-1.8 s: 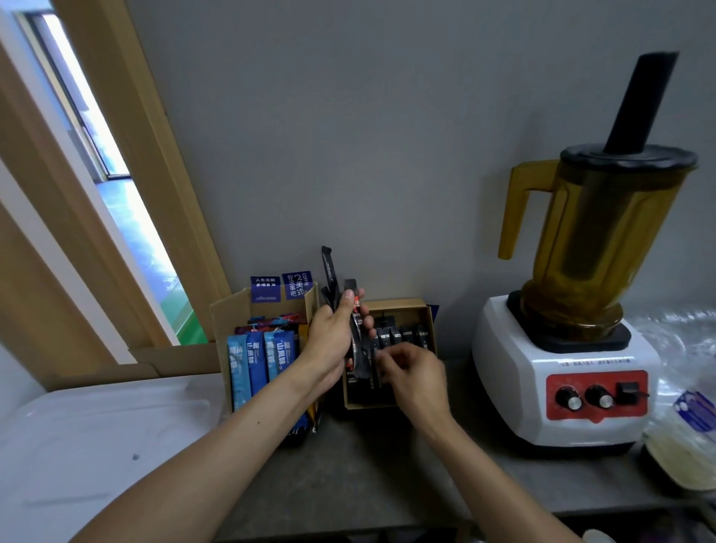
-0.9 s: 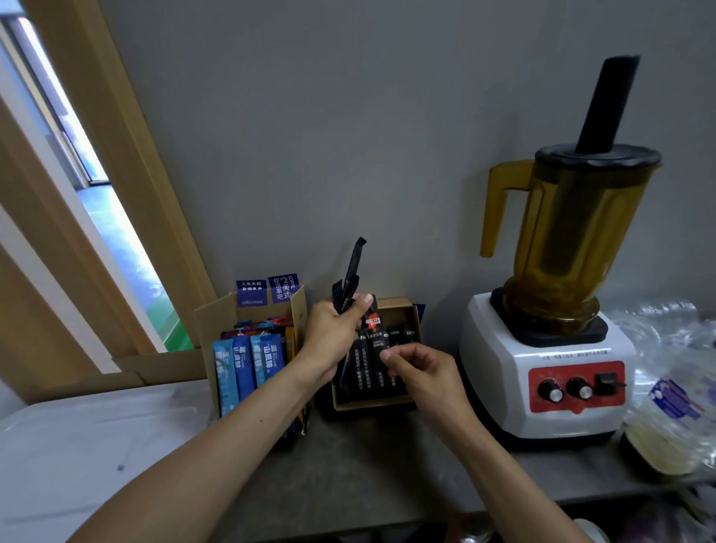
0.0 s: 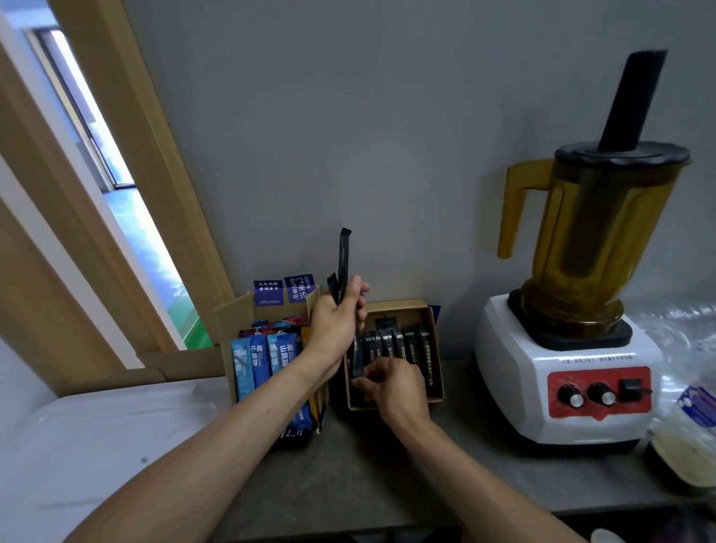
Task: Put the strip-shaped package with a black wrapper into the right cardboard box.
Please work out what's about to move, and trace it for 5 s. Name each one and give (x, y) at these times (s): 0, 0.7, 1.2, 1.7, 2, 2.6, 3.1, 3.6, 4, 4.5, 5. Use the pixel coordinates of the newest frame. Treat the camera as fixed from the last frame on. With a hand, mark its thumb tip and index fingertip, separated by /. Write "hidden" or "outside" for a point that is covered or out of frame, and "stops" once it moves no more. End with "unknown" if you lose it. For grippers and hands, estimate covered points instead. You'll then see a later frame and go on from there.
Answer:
black stick packet: hidden hidden (393, 334) (392, 353) (383, 358) (382, 363) hidden hidden hidden hidden hidden
black stick packet: hidden hidden hidden hidden hidden hidden (371, 360) (391, 349) (407, 336) (404, 346) (400, 356)
black stick packet: (343, 263) (352, 269) (369, 282) (375, 291) (371, 298) (348, 285) (357, 284) (372, 290) (378, 307) (380, 289) (391, 296)
black stick packet: hidden hidden (350, 315) (354, 319) (351, 326) (337, 316) (349, 316) (349, 317) (353, 324) (352, 317) (369, 319)
left hand: (356, 279)/(371, 291) (365, 286)/(378, 303) (382, 303)/(383, 318) (385, 312)/(387, 315) (382, 320)/(384, 324) (360, 293)/(360, 316) (371, 295)/(369, 319) (382, 307)/(383, 324) (385, 323)/(383, 333) (391, 315)/(389, 305) (393, 313)/(396, 317)
right hand: (354, 381)/(360, 380) (367, 362)/(374, 361) (402, 358)/(401, 349) (400, 365)/(401, 365) (389, 361)/(389, 358) (389, 370)/(386, 362) (376, 377)/(380, 368) (397, 375)/(400, 366) (428, 347)/(430, 337) (407, 346)/(414, 336) (399, 352)/(404, 349)

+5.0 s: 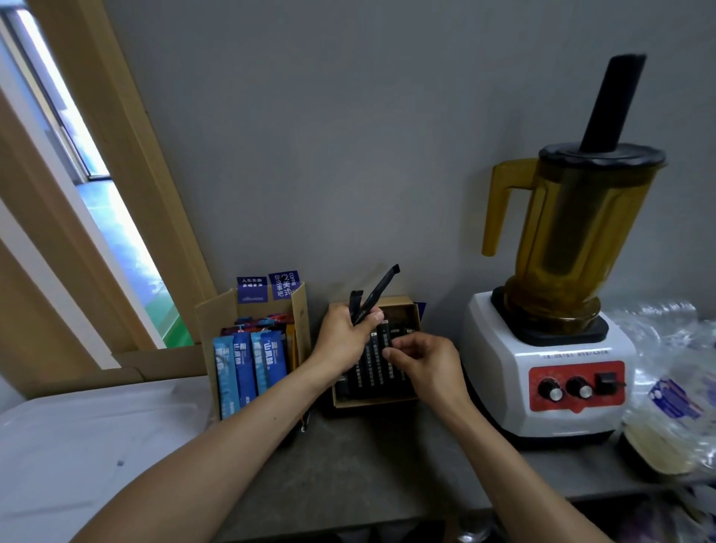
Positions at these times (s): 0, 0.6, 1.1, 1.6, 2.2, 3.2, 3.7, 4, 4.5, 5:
black stick packet: (377, 293) (361, 293) (394, 324) (382, 325) (382, 345) hidden hidden hidden hidden hidden
black stick packet: hidden hidden hidden hidden hidden (362, 338) (377, 336) stops
black stick packet: (355, 316) (332, 320) (347, 332) (328, 310) (343, 313) (347, 317) (337, 310) (335, 304) stops
left hand: (379, 310)/(382, 314) (356, 303)/(362, 316) (378, 335)/(385, 320) (352, 295)/(368, 303) (379, 308)/(379, 311) (356, 300)/(369, 322) (369, 299)/(370, 310) (372, 296)/(371, 302) (371, 301)/(374, 291) (364, 301)/(373, 291)
right hand: (385, 349)/(390, 346) (387, 359)/(385, 353) (432, 299)/(407, 309) (406, 339)/(403, 331) (391, 355)/(394, 351) (389, 358)/(389, 357) (381, 362)/(390, 352) (374, 363)/(381, 354) (382, 353)/(384, 349) (384, 361)/(385, 349)

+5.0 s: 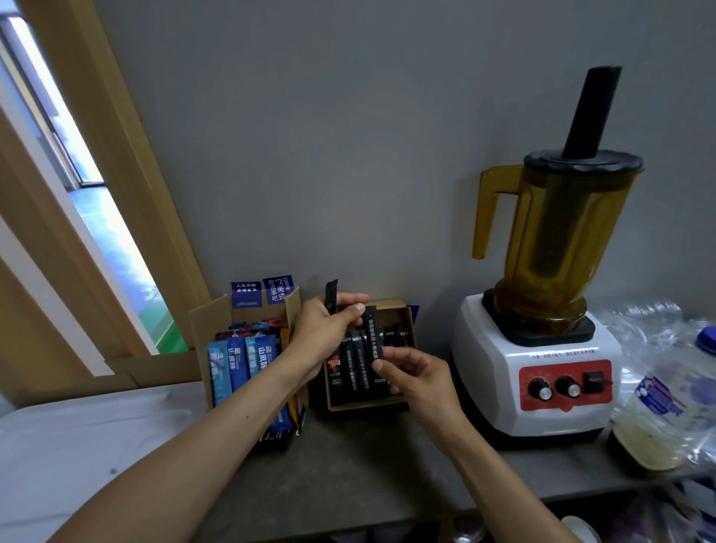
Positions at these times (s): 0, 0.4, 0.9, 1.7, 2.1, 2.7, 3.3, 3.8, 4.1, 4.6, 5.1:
black stick packet: (374, 340) (398, 340) (386, 351) (392, 349) (393, 351) (391, 353) hidden hidden hidden hidden hidden
black stick packet: (331, 308) (350, 341) (351, 315) (370, 324) (363, 324) (364, 330) (353, 348) (371, 340) (370, 343) (368, 348) (365, 356)
left hand: (357, 304)/(366, 294) (376, 373)/(374, 368) (382, 317)/(383, 318) (395, 323)/(394, 321) (385, 334)/(381, 328) (388, 338)/(386, 331) (344, 298)/(365, 313) (368, 314)/(365, 313) (360, 317)/(364, 305) (357, 309)/(368, 307) (360, 324)/(362, 310)
right hand: (377, 363)/(379, 351) (403, 337)/(419, 324) (386, 364)/(394, 356) (384, 389)/(380, 378) (385, 386)/(378, 374) (381, 388)/(378, 378) (370, 368)/(372, 359) (384, 371)/(384, 372) (376, 379)/(382, 378) (371, 372)/(375, 366) (369, 367)/(370, 364)

